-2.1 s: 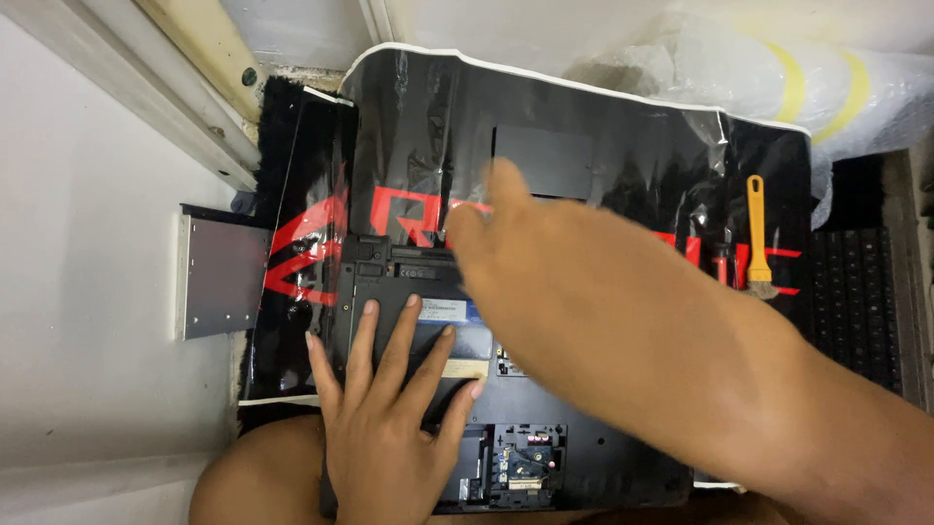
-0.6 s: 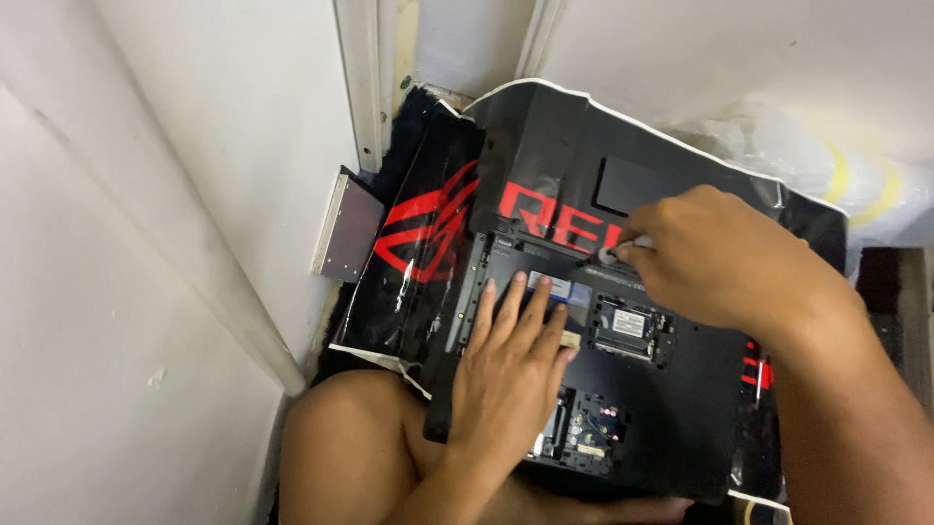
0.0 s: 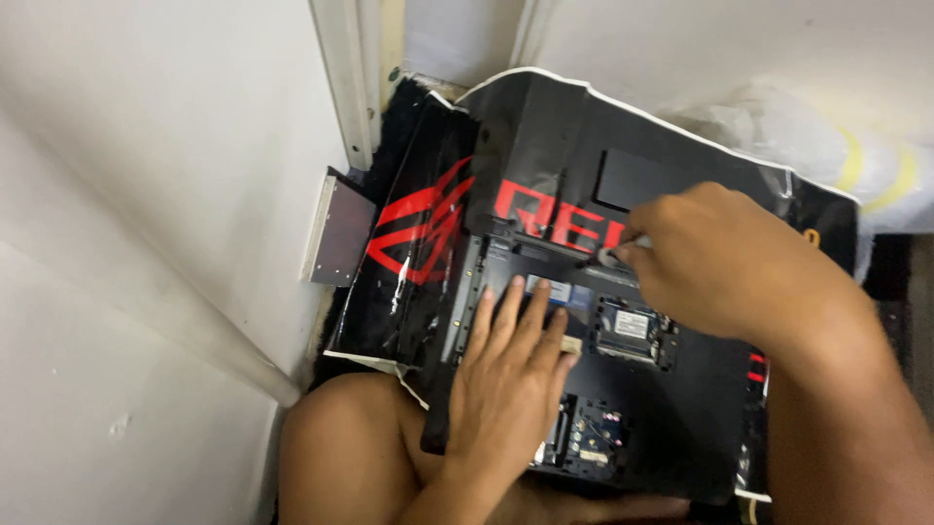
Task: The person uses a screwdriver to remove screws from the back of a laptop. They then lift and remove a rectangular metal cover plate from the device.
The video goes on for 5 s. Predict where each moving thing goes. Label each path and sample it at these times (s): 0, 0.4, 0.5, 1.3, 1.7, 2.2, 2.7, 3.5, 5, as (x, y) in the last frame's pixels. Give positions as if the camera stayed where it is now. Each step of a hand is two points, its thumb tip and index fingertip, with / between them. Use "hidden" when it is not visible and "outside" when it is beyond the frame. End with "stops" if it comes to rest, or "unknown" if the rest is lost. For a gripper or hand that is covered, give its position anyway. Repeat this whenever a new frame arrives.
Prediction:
black and grey precision screwdriver: (625, 251) (710, 265) (840, 350) (910, 439) (881, 432) (905, 506) (901, 509) (899, 514) (624, 339)
left hand: (578, 353)/(564, 310) (581, 363)/(572, 320) (578, 363)/(574, 322) (735, 473)/(738, 450) (782, 505)/(778, 488) (779, 513)/outside (771, 510)/(763, 524) (756, 506)/outside (444, 291)/(456, 283)
right hand: (634, 248)/(658, 274) (709, 288)/(709, 258) (841, 375)/(850, 341) (919, 438)/outside (889, 432)/outside outside (925, 511)/outside (918, 517)/outside (633, 352)/(700, 303)

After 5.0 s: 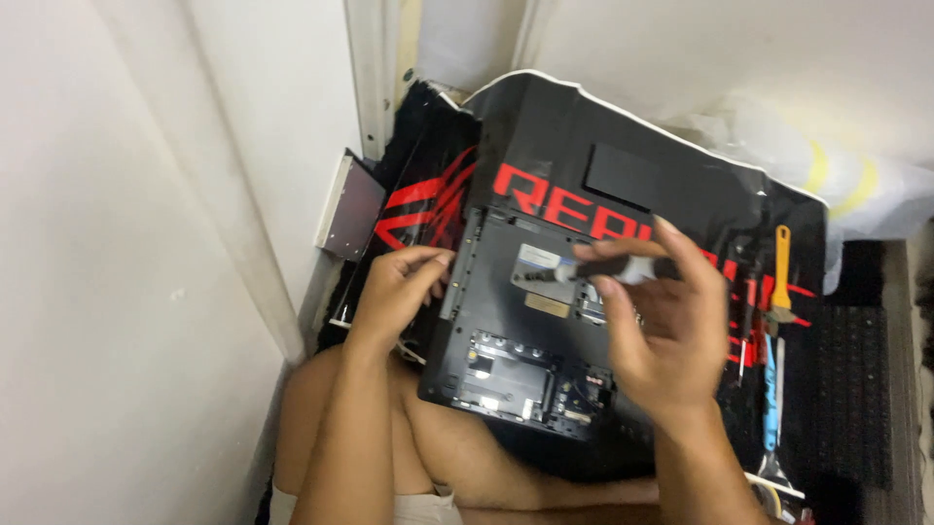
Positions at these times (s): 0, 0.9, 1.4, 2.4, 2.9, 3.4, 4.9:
black and grey precision screwdriver: (598, 268) (503, 208) (501, 206) (484, 215) (483, 218) hidden (484, 213)
left hand: (445, 260)/(456, 255) (466, 257)/(465, 247) (466, 256)/(465, 246) (464, 260)/(458, 245) (465, 247)/(454, 222) (501, 223)/(493, 209) (496, 247)/(490, 198)
right hand: (607, 284)/(659, 228) (509, 221)/(515, 163) (510, 201)/(529, 202) (500, 217)/(493, 197) (500, 210)/(500, 196) (518, 220)/(515, 199) (511, 212)/(502, 195)

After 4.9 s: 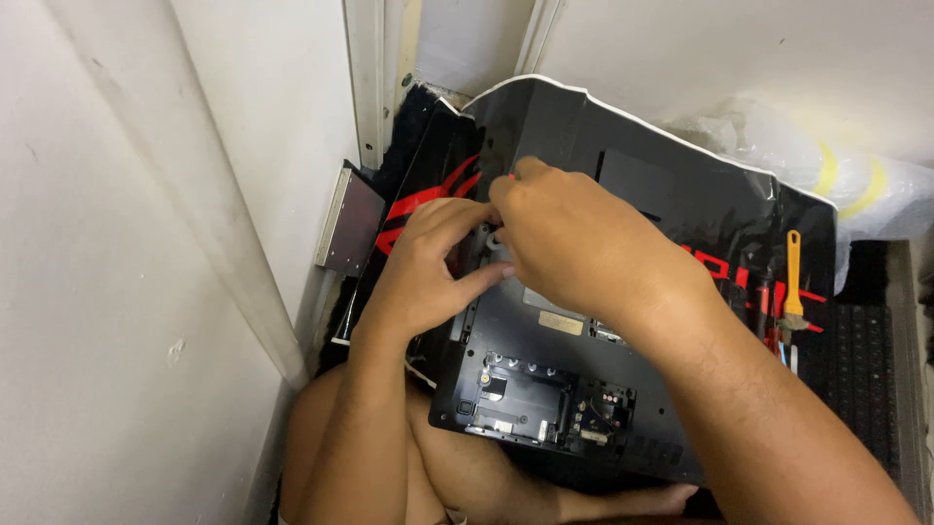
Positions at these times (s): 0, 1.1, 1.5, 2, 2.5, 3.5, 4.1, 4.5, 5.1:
black and grey precision screwdriver: (501, 233) (495, 240) (499, 239) (495, 237) (498, 240) (498, 239) (494, 240) (644, 312) (860, 417)
left hand: (512, 267)/(506, 216) (461, 252)/(467, 249) (469, 262)/(471, 254) (471, 269)/(470, 252) (475, 272)/(473, 253) (474, 269)/(470, 250) (473, 270)/(469, 251) (475, 269)/(468, 251) (617, 348)/(618, 334)
right hand: (530, 233)/(519, 213) (515, 211)/(530, 230) (524, 229)/(524, 232) (516, 233)/(518, 235) (515, 233)/(524, 240) (527, 236)/(520, 249) (535, 235)/(525, 245) (504, 247)/(502, 239) (869, 429)/(893, 410)

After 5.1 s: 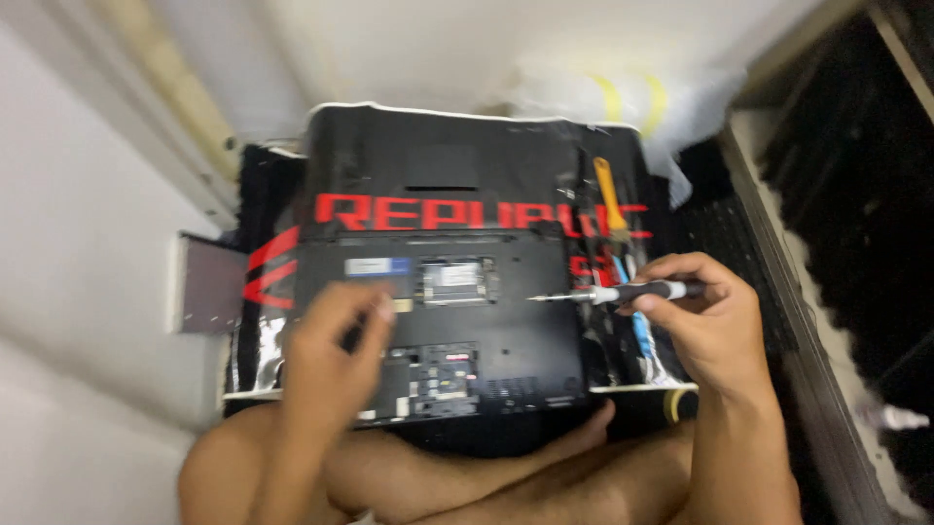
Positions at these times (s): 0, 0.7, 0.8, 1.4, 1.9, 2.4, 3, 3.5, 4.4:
black and grey precision screwdriver: (628, 293) (710, 279) (702, 280) (692, 281) (683, 281) (697, 296) (707, 306) (700, 312) (698, 317)
left hand: (382, 306)/(391, 295) (598, 345)/(598, 324) (597, 348)/(592, 319) (613, 390)/(604, 315) (616, 369)/(596, 316) (648, 358)/(634, 342) (603, 343)/(614, 351) (597, 347)/(608, 356) (460, 371)/(478, 382)
right hand: (634, 301)/(650, 278) (711, 277)/(744, 240) (703, 280)/(733, 241) (696, 279)/(716, 241) (689, 280)/(714, 240) (722, 283)/(734, 244) (732, 293)/(755, 249) (719, 303)/(752, 254) (712, 321)/(774, 279)

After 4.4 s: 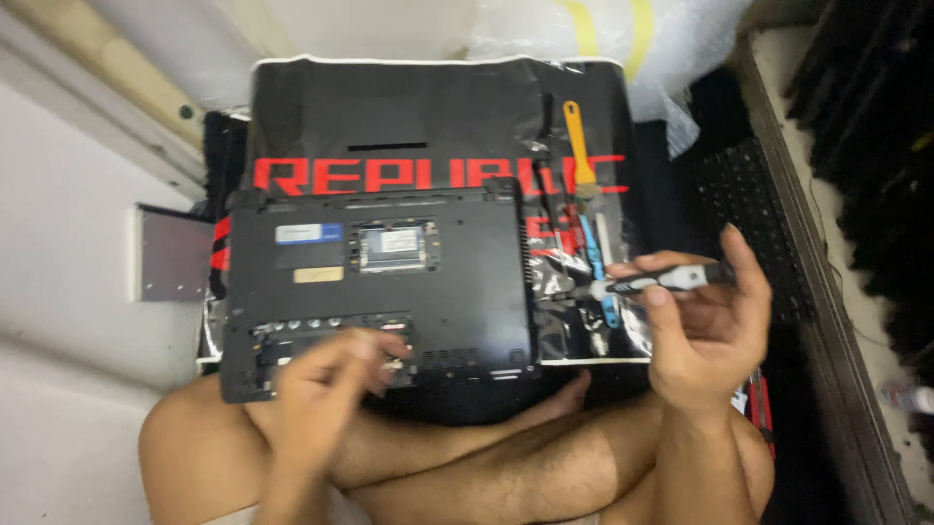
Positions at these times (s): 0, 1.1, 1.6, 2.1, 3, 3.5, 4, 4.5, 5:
black and grey precision screwdriver: (636, 283) (158, 243) (145, 252) (120, 262) hidden hidden hidden hidden (178, 274)
left hand: (369, 341)/(396, 353) (223, 270)/(232, 255) (218, 273)/(229, 257) (214, 271)/(224, 255) (228, 275)/(234, 262) stops
right hand: (654, 287)/(727, 235) (191, 250)/(135, 179) (170, 259)/(112, 202) (140, 275)/(86, 238) (190, 274)/(188, 261) (197, 263)/(202, 270) (201, 268)/(203, 268) (199, 264)/(208, 275) (200, 263)/(212, 271)

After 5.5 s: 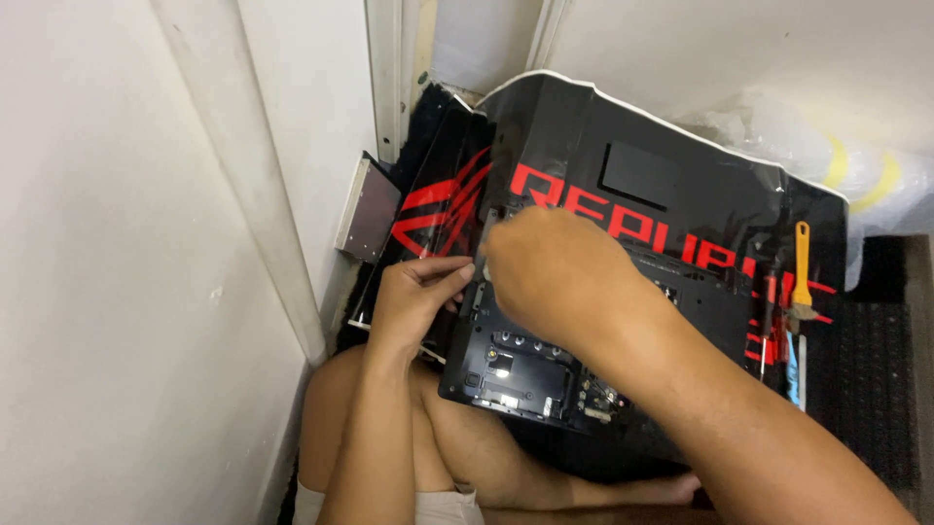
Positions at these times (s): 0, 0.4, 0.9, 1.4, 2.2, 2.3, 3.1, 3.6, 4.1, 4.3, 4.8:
black and grey precision screwdriver: hidden hidden hidden hidden hidden hidden (638, 297) (769, 383) (786, 408) (834, 451) (834, 451)
silver laptop optical drive: (368, 210) (368, 210) (368, 210) (368, 210) (368, 210) (368, 210) (368, 210) (393, 206) (543, 268) (656, 376) (736, 521)
left hand: (473, 273)/(467, 260) (475, 274)/(469, 260) (474, 274)/(466, 260) (473, 278)/(465, 266) (471, 276)/(465, 265) (471, 276)/(464, 264) (396, 227)/(382, 221) (381, 209)/(365, 206) (483, 292)/(473, 330) (589, 384)/(585, 362) outside/(667, 389)
right hand: (525, 269)/(525, 276) (516, 270)/(508, 252) (522, 273)/(510, 273) (517, 271)/(505, 268) (524, 278)/(510, 273) (518, 269)/(511, 274) (643, 310)/(630, 277) (713, 382)/(723, 366) (714, 399)/(733, 375) (749, 455)/(737, 404) outside

